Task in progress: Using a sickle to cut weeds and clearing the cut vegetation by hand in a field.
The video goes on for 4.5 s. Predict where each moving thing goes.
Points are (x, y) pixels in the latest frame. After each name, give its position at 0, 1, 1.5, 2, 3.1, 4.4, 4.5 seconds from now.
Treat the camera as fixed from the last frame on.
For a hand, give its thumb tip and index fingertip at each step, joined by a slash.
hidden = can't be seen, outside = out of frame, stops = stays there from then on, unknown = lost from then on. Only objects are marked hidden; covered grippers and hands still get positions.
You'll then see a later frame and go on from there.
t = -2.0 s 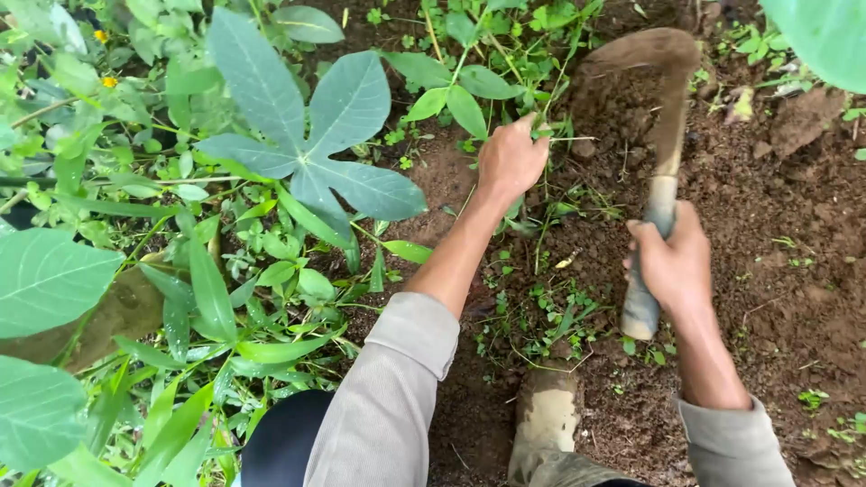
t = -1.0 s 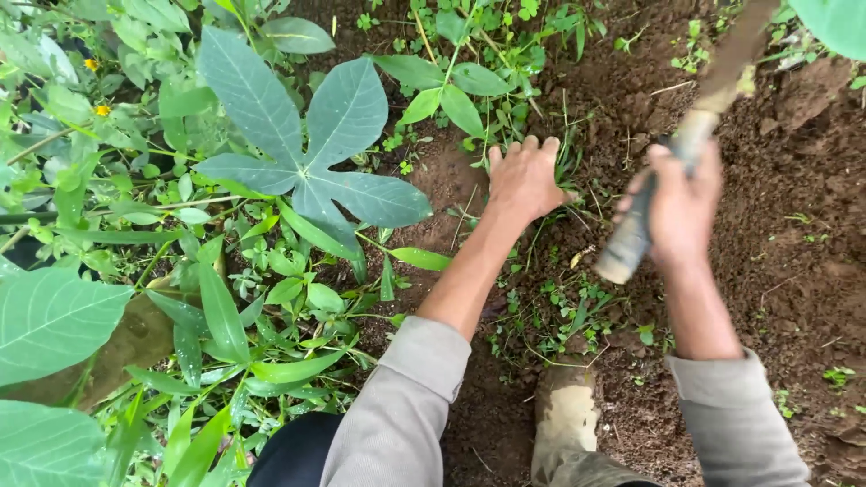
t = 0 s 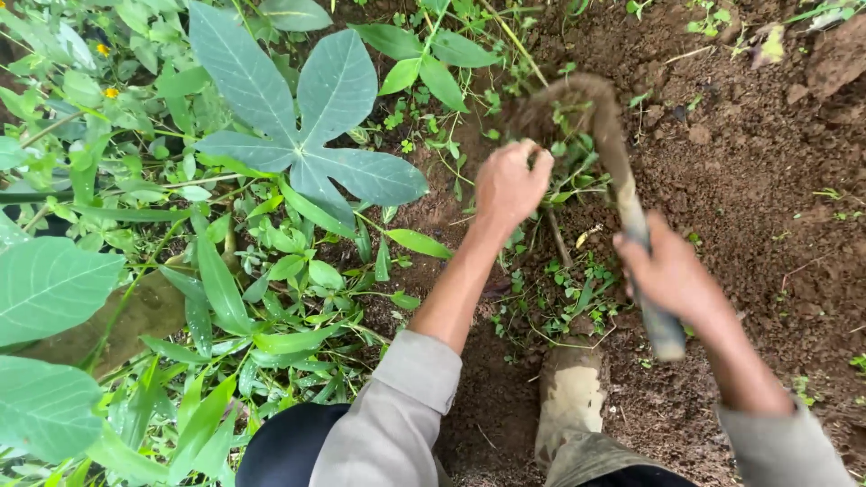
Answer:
sickle with grey handle: (628, 200) (694, 266) (673, 236) (669, 246) (586, 74) (532, 70) (551, 24)
leafy weed clump: (428, 49) (428, 49) (428, 49) (428, 49) (443, 28) (442, 38) (444, 39)
left hand: (546, 153)/(542, 153) (572, 166)/(545, 151) (585, 184)/(558, 169) outside (469, 69)/(463, 68) (456, 80)/(461, 90) (460, 85)/(466, 96)
right hand: (619, 239)/(621, 244) (689, 323)/(703, 324) (661, 280)/(668, 277) (658, 293)/(666, 289) (574, 106)/(568, 107) (525, 105)/(529, 109) (535, 70)/(535, 73)

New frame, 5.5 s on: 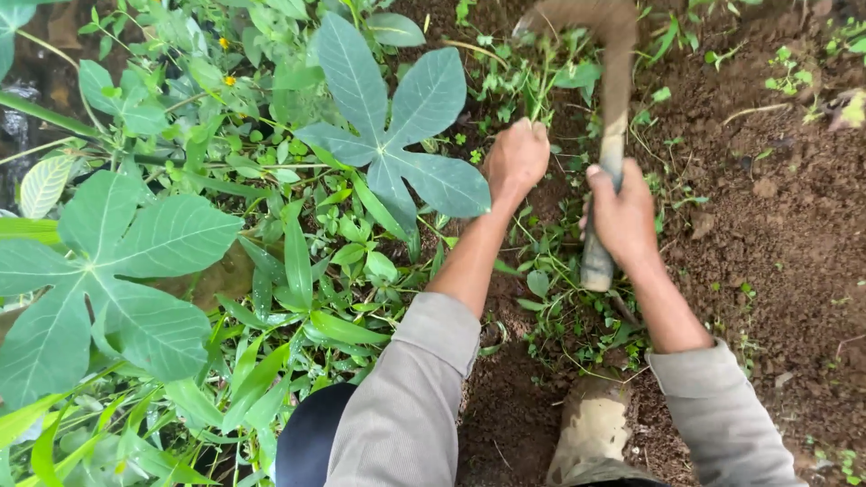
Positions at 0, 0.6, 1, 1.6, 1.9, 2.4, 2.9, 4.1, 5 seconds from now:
sickle with grey handle: (613, 138) (686, 162) (598, 172) (598, 56) (627, 166) (688, 139) (713, 285) (627, 277) (618, 54)
leafy weed clump: (544, 84) (549, 93) (551, 100) (568, 165) (574, 173) (594, 175) (594, 175) hidden hidden
left hand: (535, 133)/(537, 147) (531, 140)/(533, 160) (543, 145)/(542, 164) (580, 191)/(556, 166) (561, 180)/(540, 159) (567, 184)/(551, 167) (578, 181)/(570, 160) (574, 209)/(557, 213) (563, 189)/(552, 170)
right hand: (595, 168)/(597, 175) (663, 206)/(676, 200) (595, 210)/(607, 205) (586, 111)/(589, 111) (630, 207)/(650, 206) (670, 185)/(684, 182) (709, 335)/(737, 325) (636, 327)/(642, 313) (609, 84)/(624, 75)

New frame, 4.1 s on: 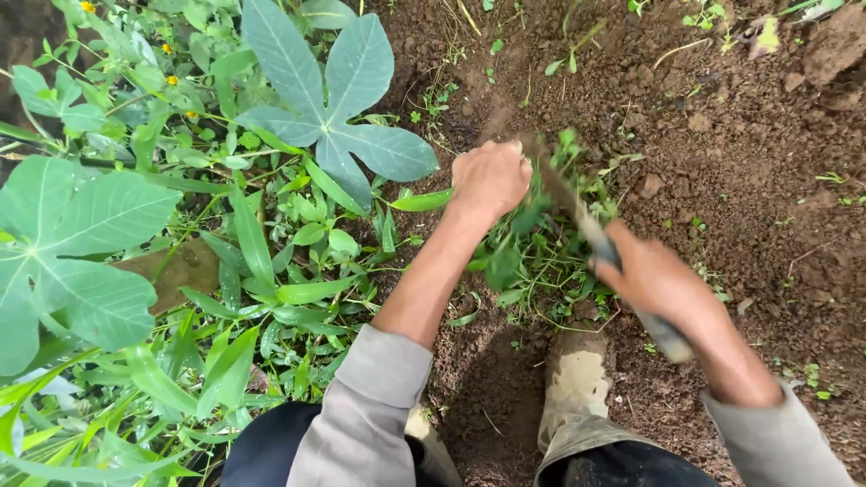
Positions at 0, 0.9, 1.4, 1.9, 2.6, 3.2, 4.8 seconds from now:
sickle with grey handle: (587, 223) (551, 9) (550, 85) (548, 158) (780, 131) (632, 175) (642, 153)
green taro stalk with leaf: hidden hidden (547, 122) (414, 255) (403, 118) (574, 106) (610, 161)
green taro stalk with leaf: hidden hidden (772, 205) (772, 205) (711, 154) (614, 209) (597, 151)
left hand: (529, 165)/(515, 172) (513, 143)/(501, 128) (581, 143)/(583, 129) (549, 122)/(498, 84) (433, 69)/(426, 83) (589, 116)/(577, 113) outside
right hand: (601, 269)/(607, 256) (547, 40)/(560, 29) (550, 111)/(562, 98) (530, 206)/(546, 190) (723, 178)/(763, 167) (606, 220)/(628, 207) (621, 198)/(643, 187)

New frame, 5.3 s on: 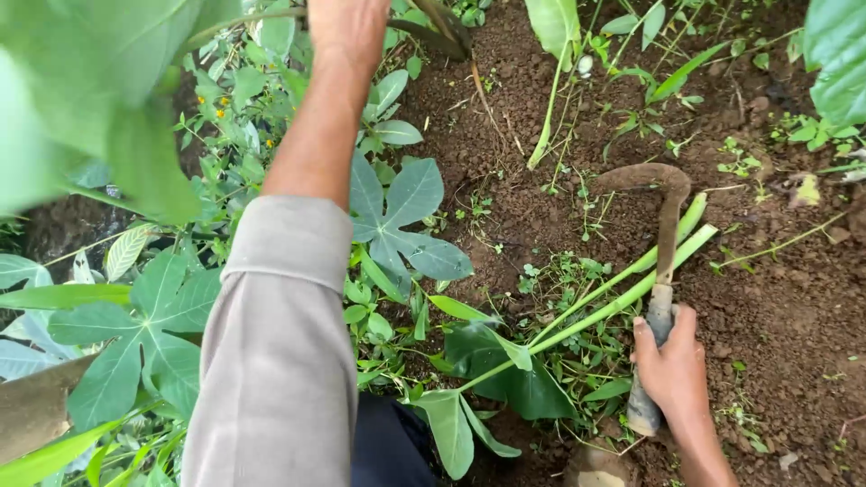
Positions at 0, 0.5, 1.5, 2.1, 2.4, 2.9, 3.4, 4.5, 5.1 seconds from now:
sickle with grey handle: (663, 284) (663, 289) (650, 93) (604, 95) (509, 186) (716, 238) (808, 266) (709, 342) (569, 175)
bunch of dark-stemmed taro leaves: (391, 26) (330, 16) (454, 220) (456, 242) (455, 265) (511, 268) (559, 301) (498, 341) (498, 341)
right hand: (639, 324)/(657, 318) (638, 327)/(660, 318) (601, 125)/(627, 103) (543, 130)/(570, 113) (503, 223)/(513, 209) (682, 292)/(697, 288) (746, 311)/(772, 296) (687, 400)/(713, 387) (537, 223)/(553, 206)

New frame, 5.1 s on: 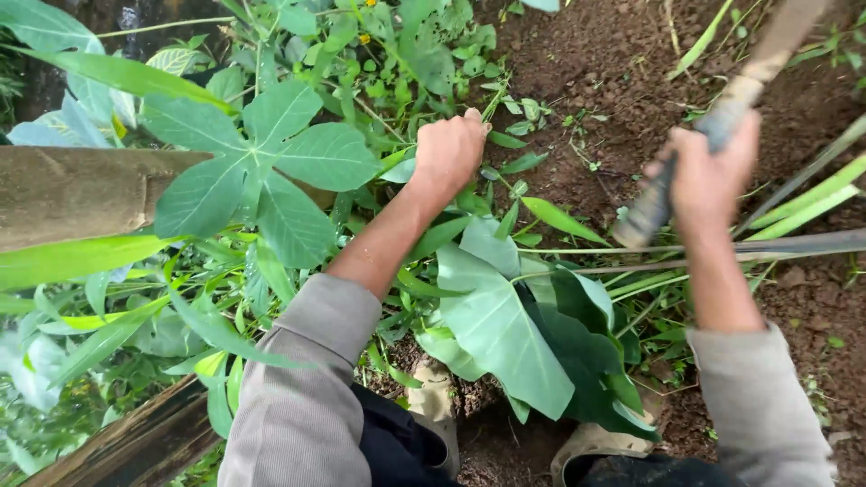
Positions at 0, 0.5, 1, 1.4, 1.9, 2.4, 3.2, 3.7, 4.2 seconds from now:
sickle with grey handle: (744, 89) (692, 120) (628, 142) (586, 194) (596, 187) (554, 172) (700, 270) (633, 159) (758, 144)
thin weed sprig: (490, 111) (485, 120) (474, 132) (475, 144) (466, 137) (470, 134) (475, 180) (515, 158) (540, 154)
left hand: (482, 130)/(465, 136) (484, 149)/(470, 160) (466, 166)/(454, 180) (463, 174)/(451, 187) (455, 174)/(442, 191) (451, 172)/(439, 192) (430, 202)/(423, 217) (442, 197)/(449, 207) (459, 214)/(444, 208)
right hand: (672, 143)/(702, 126) (639, 174)/(657, 162) (598, 196)/(612, 180) (585, 246)/(596, 226) (589, 235)/(599, 222) (546, 217)/(563, 207) (684, 325)/(710, 304) (633, 221)/(637, 201) (728, 204)/(760, 187)

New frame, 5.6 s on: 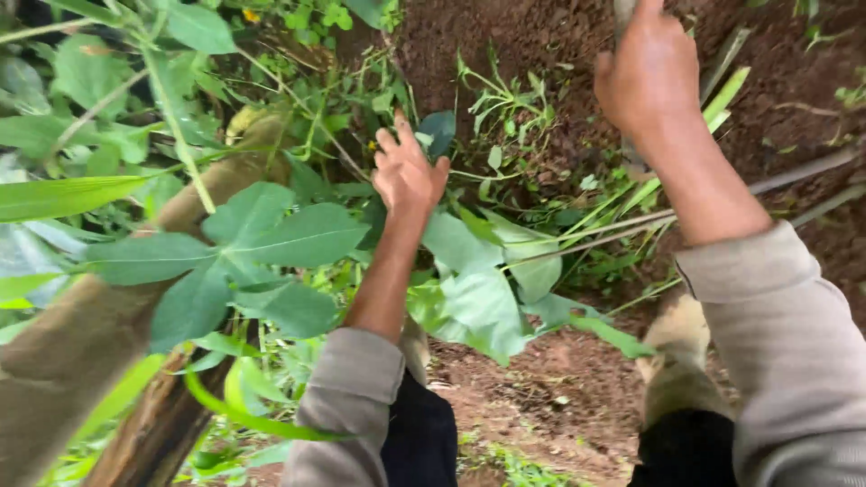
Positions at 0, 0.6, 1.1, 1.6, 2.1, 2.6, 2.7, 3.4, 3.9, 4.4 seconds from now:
sickle with grey handle: (625, 20) (782, 163) outside (714, 156) (527, 102) (533, 91) (519, 137) (527, 113) (576, 207) (589, 69)
left hand: (450, 153)/(390, 112) (466, 125)/(406, 107) (444, 143)/(424, 134) (445, 145)/(425, 144) (455, 139)/(447, 148) (455, 137)/(447, 139) (458, 140)/(451, 142) (456, 204)/(439, 198) (478, 108)/(448, 110) (407, 183)/(408, 170)
right hand: (615, 53)/(641, 12) (798, 220)/(811, 186) (733, 88)/(749, 59) (747, 196)/(747, 173) (540, 137)/(537, 126) (527, 137)/(528, 115) (530, 160)/(534, 144) (540, 155)/(537, 127) (609, 241)/(606, 222) (578, 135)/(580, 110)

